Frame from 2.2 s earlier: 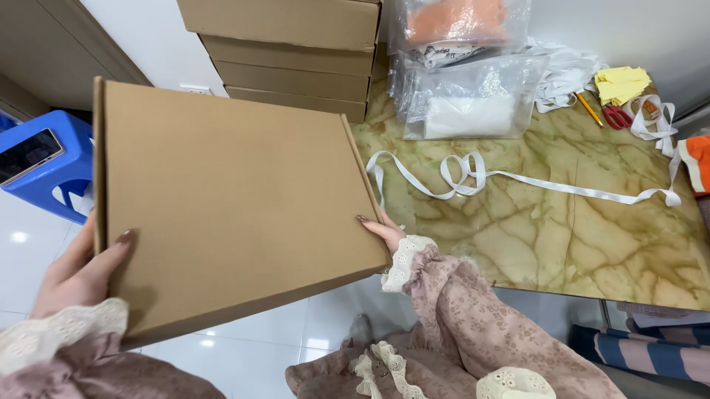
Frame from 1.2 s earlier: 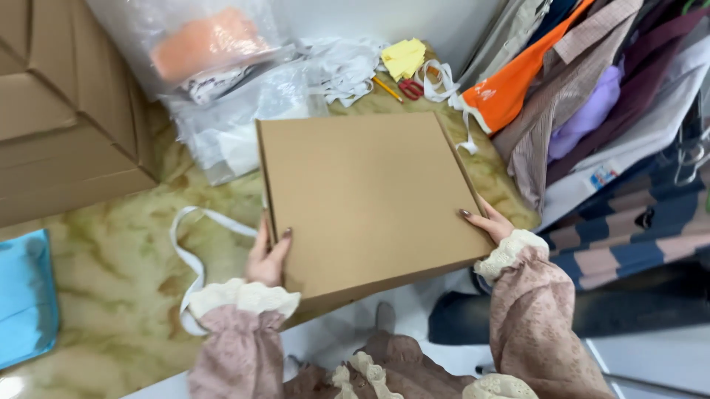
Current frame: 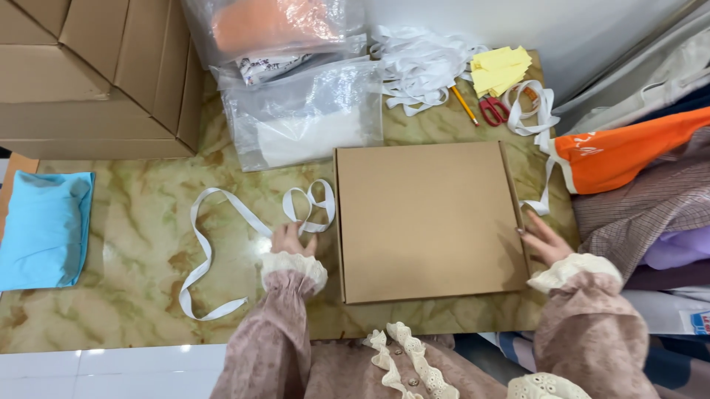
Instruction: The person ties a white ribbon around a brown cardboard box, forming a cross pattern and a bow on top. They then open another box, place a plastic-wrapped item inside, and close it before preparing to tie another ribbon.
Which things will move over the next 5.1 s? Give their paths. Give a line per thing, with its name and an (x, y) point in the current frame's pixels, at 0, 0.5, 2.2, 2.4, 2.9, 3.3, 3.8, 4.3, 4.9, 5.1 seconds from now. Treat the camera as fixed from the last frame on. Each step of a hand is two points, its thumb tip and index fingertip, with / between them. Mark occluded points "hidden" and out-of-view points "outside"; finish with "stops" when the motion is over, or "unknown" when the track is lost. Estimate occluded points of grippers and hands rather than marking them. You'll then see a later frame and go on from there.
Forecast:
flat brown cardboard box: (428, 219) (428, 219) (428, 223) (427, 222) (415, 219) (373, 227) (331, 228) stops
long white ribbon: (266, 232) (273, 200) (446, 204) (444, 206) (419, 204) (383, 213) (366, 222) (401, 221) (399, 223) (393, 223)
left hand: (317, 238)/(302, 225) (279, 220)/(272, 219) (351, 207)/(353, 183) (361, 214)/(364, 192) (358, 216)/(341, 183) (311, 226)/(297, 193) (344, 209)/(334, 187) (407, 217)/(393, 213) (427, 155)/(431, 158) (412, 110)/(417, 117)
right hand: (520, 236)/(530, 211) (477, 201)/(481, 179) (709, 107)/outside (622, 142)/(661, 105) (482, 209)/(514, 190) (447, 224)/(474, 203) (462, 219)/(463, 221) (469, 216)/(472, 217) (492, 180)/(488, 175) (488, 157)/(483, 144)

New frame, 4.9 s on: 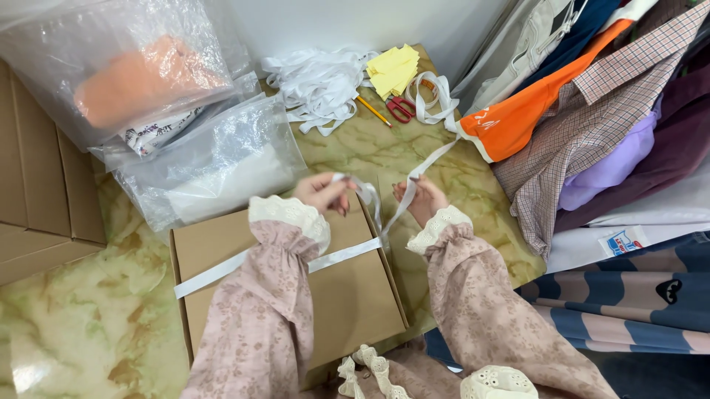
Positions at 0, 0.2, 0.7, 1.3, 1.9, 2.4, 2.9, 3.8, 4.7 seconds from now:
long white ribbon: (344, 254) (336, 262) (314, 282) (279, 249) (221, 262) (159, 270) (124, 286) (224, 132) (200, 239)
left hand: (346, 182)/(352, 184) (315, 149)/(323, 153) (255, 118)/(264, 126) (86, 73)/(121, 68) outside/(23, 61) outside outside outside unknown
right hand: (417, 180)/(412, 177) (403, 166)/(395, 155) (375, 161)/(367, 146) (379, 157)/(368, 142) (390, 102)/(381, 80) (383, 44)/(374, 14) (261, 13)/outside outside (65, 101)/(14, 83)

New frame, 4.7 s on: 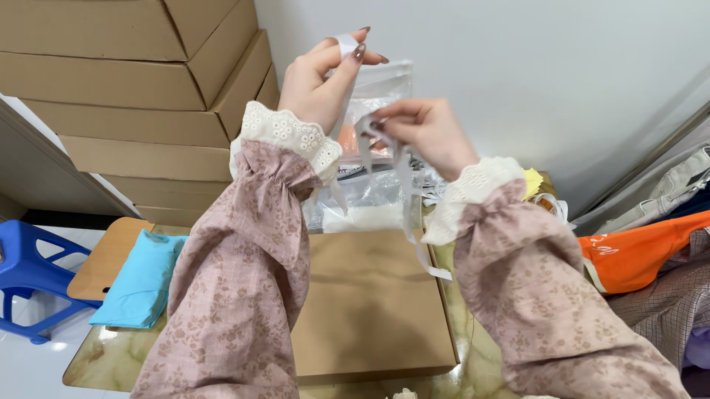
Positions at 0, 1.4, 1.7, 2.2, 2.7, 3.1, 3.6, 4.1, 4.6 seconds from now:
long white ribbon: (406, 199) (367, 253) (367, 262) (342, 268) (363, 258) (352, 253) (346, 277) (356, 286) (361, 297)
left hand: (357, 52)/(379, 63) (341, 191)/(335, 207) (296, 206)/(294, 220) (282, 256)/(281, 244) (325, 265)/(329, 273) (298, 333)/(296, 346) (304, 358)/(299, 373) (320, 366)/(319, 364) (342, 394)/(345, 387)
right hand: (381, 127)/(370, 117) (364, 194)/(352, 192) (347, 217)/(345, 214) (335, 239)/(333, 236) (353, 215)/(348, 225) (365, 144)/(360, 157) (342, 149)/(363, 158) (335, 304)/(348, 318) (350, 331)/(351, 332)

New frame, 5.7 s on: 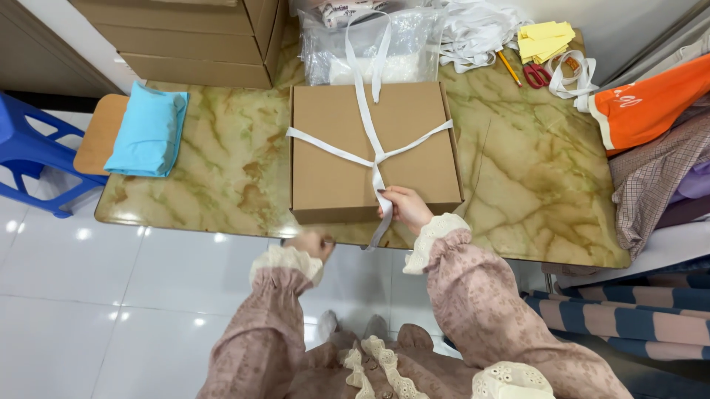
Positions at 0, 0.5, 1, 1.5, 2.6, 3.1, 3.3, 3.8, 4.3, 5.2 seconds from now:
long white ribbon: (378, 160) (380, 153) (392, 131) (398, 135) (429, 154) (455, 150) (458, 146) (461, 141) (446, 163) (449, 164)
left hand: (334, 245)/(332, 238) (365, 143)/(364, 157) (387, 118)/(379, 127) (375, 100)/(371, 104) (358, 133)/(357, 139) (380, 163)/(379, 170) (375, 157)/(376, 160) (367, 141)/(366, 143) (345, 165)/(348, 172) (366, 161)/(356, 170)
right hand: (379, 193)/(380, 197) (384, 180)/(381, 189) (376, 143)/(371, 157) (382, 167)/(381, 185) (486, 200)/(485, 202) (523, 161)/(521, 164) (532, 158)/(533, 162) (544, 169)/(555, 183) (545, 178)/(550, 190) (534, 171)/(545, 172)

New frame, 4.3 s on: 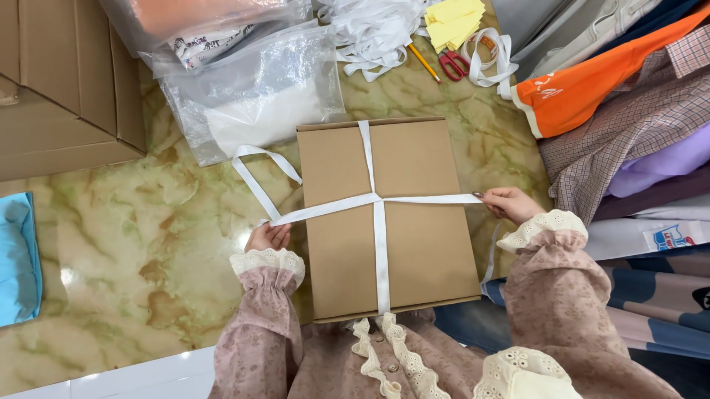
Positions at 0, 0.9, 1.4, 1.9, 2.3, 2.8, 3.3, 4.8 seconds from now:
flat brown cardboard box: (384, 214) (384, 214) (380, 216) (381, 218) (382, 217) (383, 218) (388, 205) (430, 237)
long white ribbon: (377, 198) (381, 195) (379, 196) (381, 199) (380, 196) (382, 198) (387, 191) (409, 223)
left hand: (267, 224)/(273, 228) (289, 217)/(281, 227) (302, 210)/(299, 219) (311, 200)/(306, 214) (315, 192)/(308, 209) (320, 184)/(311, 204) (316, 175)/(309, 193) (265, 211)/(278, 180)
right hand: (480, 197)/(488, 209) (469, 181)/(480, 178) (456, 187)/(459, 199) (445, 178)/(457, 195) (439, 170)/(454, 192) (429, 163)/(449, 179) (452, 145)/(461, 159) (572, 187)/(558, 155)

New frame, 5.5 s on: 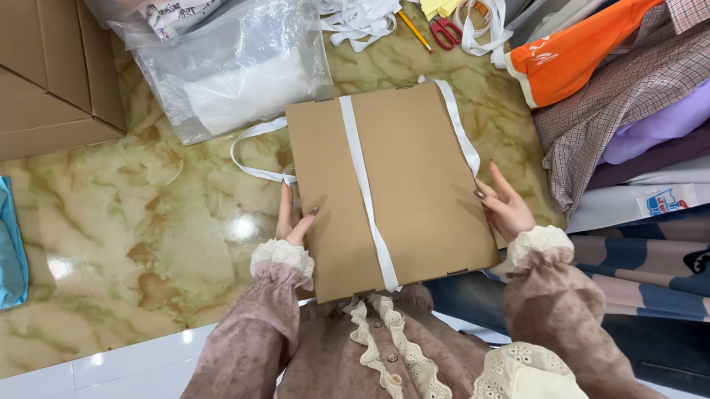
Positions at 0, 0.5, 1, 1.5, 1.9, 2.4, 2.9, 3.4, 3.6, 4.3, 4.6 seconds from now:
flat brown cardboard box: (390, 188) (384, 202) stops
long white ribbon: (364, 188) (363, 190) (363, 190) (363, 185) (363, 184) (365, 192) (367, 211) (372, 220) (372, 220) (368, 183) (370, 185)
left hand: (324, 210)/(285, 179) (295, 195)/(279, 188) (249, 157)/(234, 146) (264, 110)/(252, 96) (276, 82)/(275, 57) (321, 105)/(330, 63) (376, 139)/(408, 117) (404, 118)/(447, 100) (413, 136)/(453, 104) (364, 181)/(365, 173) (367, 187)/(364, 193)
right hand: (481, 199)/(494, 167) (468, 182)/(481, 166) (473, 166)/(479, 151) (440, 171)/(442, 156) (461, 136)/(452, 120) (460, 121)/(450, 105) (395, 133)/(379, 150) (366, 185)/(360, 164) (374, 168)/(370, 162) (423, 126)/(409, 154) (459, 119)/(428, 139)

